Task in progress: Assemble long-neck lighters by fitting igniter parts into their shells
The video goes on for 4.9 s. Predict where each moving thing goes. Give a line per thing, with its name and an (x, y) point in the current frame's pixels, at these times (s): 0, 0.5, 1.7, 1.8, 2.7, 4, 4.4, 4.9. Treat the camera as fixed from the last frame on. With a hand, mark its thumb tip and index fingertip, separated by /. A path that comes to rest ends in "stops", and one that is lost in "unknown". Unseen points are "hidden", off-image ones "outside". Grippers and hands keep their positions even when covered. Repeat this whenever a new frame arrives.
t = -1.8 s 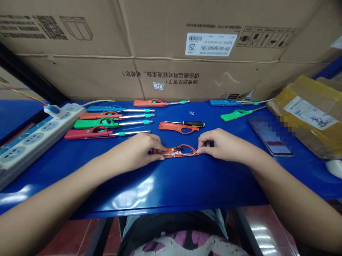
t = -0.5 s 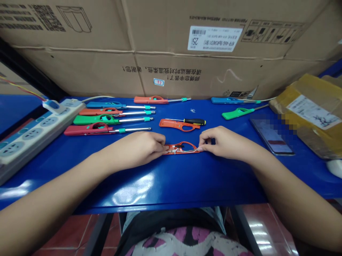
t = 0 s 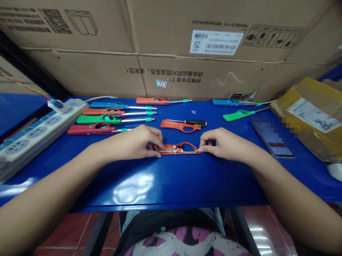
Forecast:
orange long-neck lighter body: (181, 149) (181, 149) (190, 149) (189, 149) (187, 145) (183, 148) stops
left hand: (163, 154)/(168, 154) (165, 155)/(168, 150) (190, 150)/(190, 153) (188, 149)/(188, 152) (191, 164)/(197, 153) (205, 187)/(204, 167) (204, 186)/(205, 166) (179, 146)/(180, 138)
right hand: (200, 148)/(202, 153) (200, 148)/(202, 153) (201, 149)/(203, 153) (202, 149)/(203, 153) (201, 149)/(203, 152) (201, 149)/(203, 151) (206, 133)/(207, 136) (206, 135)/(209, 135)

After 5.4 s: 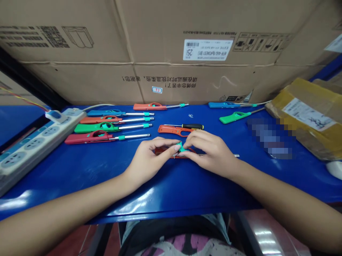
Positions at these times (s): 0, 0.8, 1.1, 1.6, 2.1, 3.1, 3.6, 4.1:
small turquoise trigger piece: (181, 147) (184, 146) (186, 152) (185, 153) stops
left hand: (181, 148)/(182, 142) (180, 149)/(178, 139) (175, 159)/(179, 143) (175, 158)/(181, 149) stops
right hand: (182, 153)/(185, 153) (191, 150)/(192, 153) (194, 154)/(194, 159) (192, 154)/(192, 158) (190, 154)/(191, 158) stops

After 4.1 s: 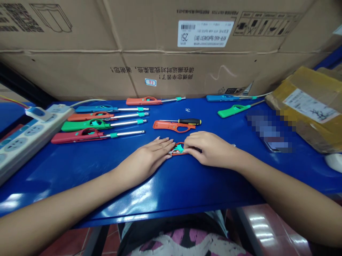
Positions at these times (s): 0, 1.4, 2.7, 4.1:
right hand: (185, 149)/(188, 154) (188, 151)/(190, 154) (193, 155)/(194, 152) (184, 154)/(188, 150)

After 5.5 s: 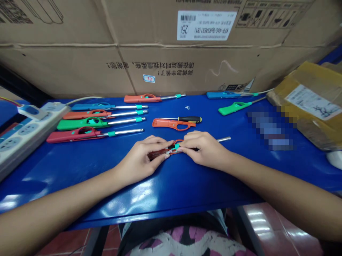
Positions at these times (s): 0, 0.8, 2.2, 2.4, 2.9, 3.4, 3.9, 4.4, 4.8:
left hand: (169, 154)/(178, 143) (169, 155)/(178, 143) (169, 155)/(179, 144) (168, 154)/(177, 143) (169, 153)/(178, 142) (167, 148)/(176, 138) (164, 146)/(175, 137) (161, 143)/(170, 142) (159, 144)/(170, 141)
right hand: (178, 149)/(183, 156) (181, 146)/(184, 154) (180, 145)/(183, 155) (180, 143)/(181, 150) (183, 150)/(183, 138) (194, 142)/(196, 142) (194, 145)/(198, 145) stops

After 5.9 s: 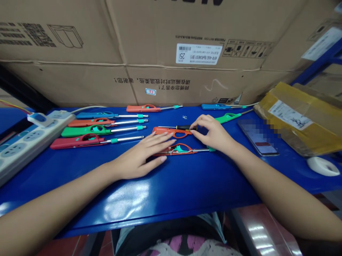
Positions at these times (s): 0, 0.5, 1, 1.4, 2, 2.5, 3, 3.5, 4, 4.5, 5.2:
orange long-neck lighter body: (175, 151) (175, 151) (175, 151) (175, 151) (174, 152) (172, 152) (172, 153) (172, 154) (172, 152) (173, 154) (174, 140)
orange lighter shell cover: (172, 132) (169, 137) (172, 129) (170, 137) (172, 148) (171, 150) (170, 151) (171, 152) (170, 150) (171, 152) (169, 139)
small turquoise trigger piece: (180, 149) (180, 149) (180, 149) (180, 149) (179, 147) (179, 148) (179, 148) (179, 150) hidden hidden (178, 141)
left hand: (164, 159)/(177, 142) (156, 139)/(158, 140) (152, 132)/(157, 131) (160, 146)/(161, 134) (159, 156)/(161, 146) (160, 157)/(162, 149) (162, 159)/(163, 151) (161, 158)/(160, 155) (164, 158)/(168, 152) (167, 159)/(172, 154) (160, 146)/(161, 142)
right hand: (192, 131)/(191, 130) (188, 138)/(185, 138) (191, 129)/(191, 130) (190, 133)/(189, 123) (184, 153)/(180, 144) (184, 155)/(182, 146) (184, 155)/(183, 147) (184, 156)/(184, 149) (181, 152)/(181, 151) (175, 154)/(177, 154) (189, 140)/(184, 134)

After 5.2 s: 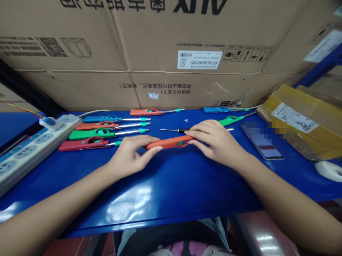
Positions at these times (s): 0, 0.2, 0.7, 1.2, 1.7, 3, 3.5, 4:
orange long-neck lighter body: (175, 143) (176, 148) (176, 152) (175, 145) (176, 144) (175, 157) (177, 148) (182, 156)
orange lighter shell cover: (171, 142) (171, 146) (173, 151) (172, 144) (173, 142) (171, 155) (175, 146) (180, 154)
small turquoise trigger piece: (180, 144) hidden hidden hidden hidden hidden (185, 148) (188, 154)
left hand: (162, 149)/(163, 145) (168, 144)/(167, 157) (169, 160)/(172, 151) (163, 150)/(165, 145) (164, 146)/(164, 142) (173, 162)/(178, 154) (169, 149)/(169, 142) (171, 159)/(176, 149)
right hand: (190, 143)/(186, 137) (185, 157)/(177, 144) (181, 155)/(181, 152) (189, 146)/(187, 147) (191, 144)/(191, 146) (179, 159)/(177, 157) (183, 154)/(180, 144) (188, 136)/(187, 131)

